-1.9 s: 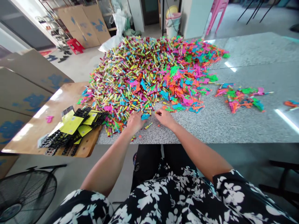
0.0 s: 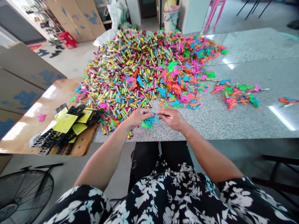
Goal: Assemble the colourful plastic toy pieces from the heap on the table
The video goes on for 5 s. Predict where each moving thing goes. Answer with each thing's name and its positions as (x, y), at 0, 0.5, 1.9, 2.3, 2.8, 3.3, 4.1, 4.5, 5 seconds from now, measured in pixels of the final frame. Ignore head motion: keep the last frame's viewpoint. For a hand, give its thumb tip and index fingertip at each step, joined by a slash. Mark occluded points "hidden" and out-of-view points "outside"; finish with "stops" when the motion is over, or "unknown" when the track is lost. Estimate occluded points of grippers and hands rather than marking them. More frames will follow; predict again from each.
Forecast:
blue plastic toy gun: (153, 118) hidden (227, 81) stops
green plastic toy gun: (146, 124) (146, 124) (146, 110) (147, 110) hidden hidden hidden hidden hidden
small yellow candy tube: hidden hidden hidden hidden hidden hidden (163, 100) (161, 102) (155, 113)
left hand: (154, 115)/(151, 119) (148, 120)/(149, 111) (150, 110)/(146, 107) (152, 109)/(146, 107) (174, 110)/(172, 104) (178, 108)/(176, 103) (147, 110)/(144, 112) (144, 110)/(141, 111) (150, 112)/(150, 111)
right hand: (160, 116)/(155, 116) (173, 94)/(171, 95) (156, 111)/(155, 109) (156, 113)/(155, 109) (219, 96)/(219, 92) (193, 108)/(190, 107) (162, 103)/(162, 104) (158, 105)/(160, 105) (154, 115)/(155, 113)

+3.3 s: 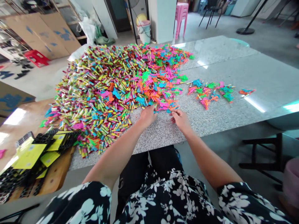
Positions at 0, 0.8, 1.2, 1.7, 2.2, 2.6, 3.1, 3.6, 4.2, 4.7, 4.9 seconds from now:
green and orange toy gun: hidden (126, 123) (123, 123) (128, 124) (127, 123) (128, 122) (147, 117) hidden hidden hidden hidden
blue plastic toy gun: hidden hidden hidden hidden hidden hidden (141, 135) (128, 132) (115, 133) stops
small yellow candy tube: hidden (143, 110) (142, 113) (134, 127) (135, 126) (136, 126) (152, 119) hidden hidden hidden hidden
left hand: (158, 115)/(156, 111) (126, 124)/(124, 126) (123, 125)/(120, 126) (128, 126)/(129, 125) (126, 124)/(128, 122) (128, 123)/(129, 122) (140, 124)/(140, 126) (131, 134)/(127, 129) (116, 130)/(117, 130) (120, 126)/(120, 126) (121, 126)/(121, 126)
right hand: (171, 113)/(170, 113) (143, 113)/(143, 114) (139, 116)/(141, 116) (132, 129)/(134, 126) (136, 127)/(136, 126) (135, 129)/(136, 128) (153, 117)/(155, 120) (136, 119)/(133, 115) (130, 121)/(130, 120) (127, 124)/(128, 124) (129, 124)/(129, 123)

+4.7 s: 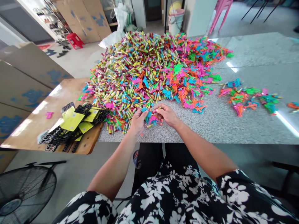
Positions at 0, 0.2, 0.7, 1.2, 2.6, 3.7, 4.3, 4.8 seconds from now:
blue plastic toy gun: (147, 114) (148, 114) (153, 116) hidden (221, 94) stops
green and orange toy gun: hidden hidden hidden (160, 115) (145, 110) (170, 105) hidden hidden
pink plastic toy gun: hidden hidden hidden hidden (155, 124) (155, 124) (143, 115) (139, 117)
left hand: (150, 111)/(147, 111) (151, 111)/(149, 111) (157, 114)/(156, 115) (161, 116)/(158, 114) (146, 104)/(145, 107) (162, 114)/(159, 112) (149, 113)/(146, 114) (150, 114)/(150, 115)
right hand: (156, 111)/(155, 110) (158, 111)/(157, 110) (160, 113)/(159, 112) (216, 92)/(211, 91) (154, 105)/(158, 106) (181, 105)/(181, 110) (152, 103)/(153, 105) (152, 107)/(153, 108)

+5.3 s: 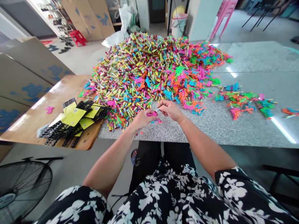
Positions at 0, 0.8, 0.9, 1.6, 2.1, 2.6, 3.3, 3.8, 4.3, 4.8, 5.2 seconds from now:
pink plastic toy gun: (152, 115) (158, 120) (160, 121) (203, 127) hidden hidden hidden hidden hidden hidden hidden
blue plastic toy gun: hidden hidden hidden hidden hidden hidden (161, 117) (167, 116) (168, 112) (172, 109) (172, 110)
small yellow candy tube: (160, 108) (161, 109) (162, 110) (178, 118) hidden hidden hidden hidden hidden hidden hidden
left hand: (160, 118)/(156, 118) (159, 121)/(156, 124) (160, 123)/(156, 124) (179, 134)/(176, 132) (203, 111)/(200, 99) (185, 114)/(189, 112) (161, 109)/(160, 108) (171, 110)/(167, 110) (167, 106)/(161, 108) (172, 105)/(164, 106) (172, 105)/(164, 107)
right hand: (160, 109)/(158, 108) (160, 113)/(159, 113) (160, 114)/(159, 114) (176, 121)/(175, 121) (253, 110)/(252, 108) (207, 108)/(207, 105) (191, 111)/(192, 111) (171, 117)/(170, 116) (178, 114)/(179, 117) (178, 118)/(177, 117) (178, 119)/(177, 117)

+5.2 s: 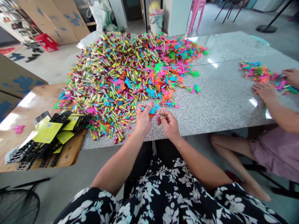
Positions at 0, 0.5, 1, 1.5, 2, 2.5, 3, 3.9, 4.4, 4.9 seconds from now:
blue plastic toy gun: (154, 109) (155, 112) (158, 116) (212, 97) hidden hidden hidden hidden hidden hidden
orange and blue toy gun: hidden hidden hidden (142, 123) (125, 125) (132, 120) (136, 118) (215, 89) hidden hidden
left hand: (152, 104)/(146, 107) (152, 106)/(145, 109) (155, 107)/(152, 112) (143, 119)/(142, 117) (130, 125)/(128, 123) (130, 116)/(131, 117) (135, 113)/(134, 116) (173, 109)/(170, 97) (163, 106)/(166, 101) (131, 102)/(129, 103)
right hand: (160, 117)/(160, 115) (158, 118)/(159, 117) (163, 118)/(164, 117) (166, 106)/(165, 107) (130, 117)/(129, 114) (140, 117)/(144, 117) (142, 121)/(142, 117) (212, 96)/(208, 94) (177, 106)/(177, 105) (157, 111)/(156, 110)

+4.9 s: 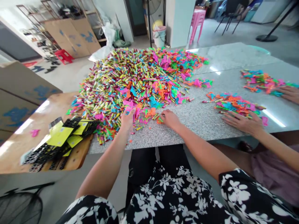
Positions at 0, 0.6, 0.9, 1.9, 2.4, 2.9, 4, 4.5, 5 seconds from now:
pink plastic toy gun: (131, 108) (137, 116) (144, 114) (154, 120) hidden hidden hidden hidden hidden
pink and blue toy gun: hidden hidden hidden hidden (146, 125) (146, 124) (153, 123) stops
left hand: (136, 109)/(134, 110) (142, 117)/(141, 118) (146, 117)/(145, 120) (158, 127)/(152, 130) (154, 128)/(152, 123) (152, 127)/(148, 123) (160, 126)/(156, 129) stops
right hand: (160, 117)/(160, 116) (150, 116)/(150, 115) (153, 116)/(152, 115) (160, 119)/(161, 120) (183, 100)/(182, 100) (160, 107)/(162, 106) (164, 121)/(163, 122) (164, 123)/(163, 122) (167, 127)/(165, 125)

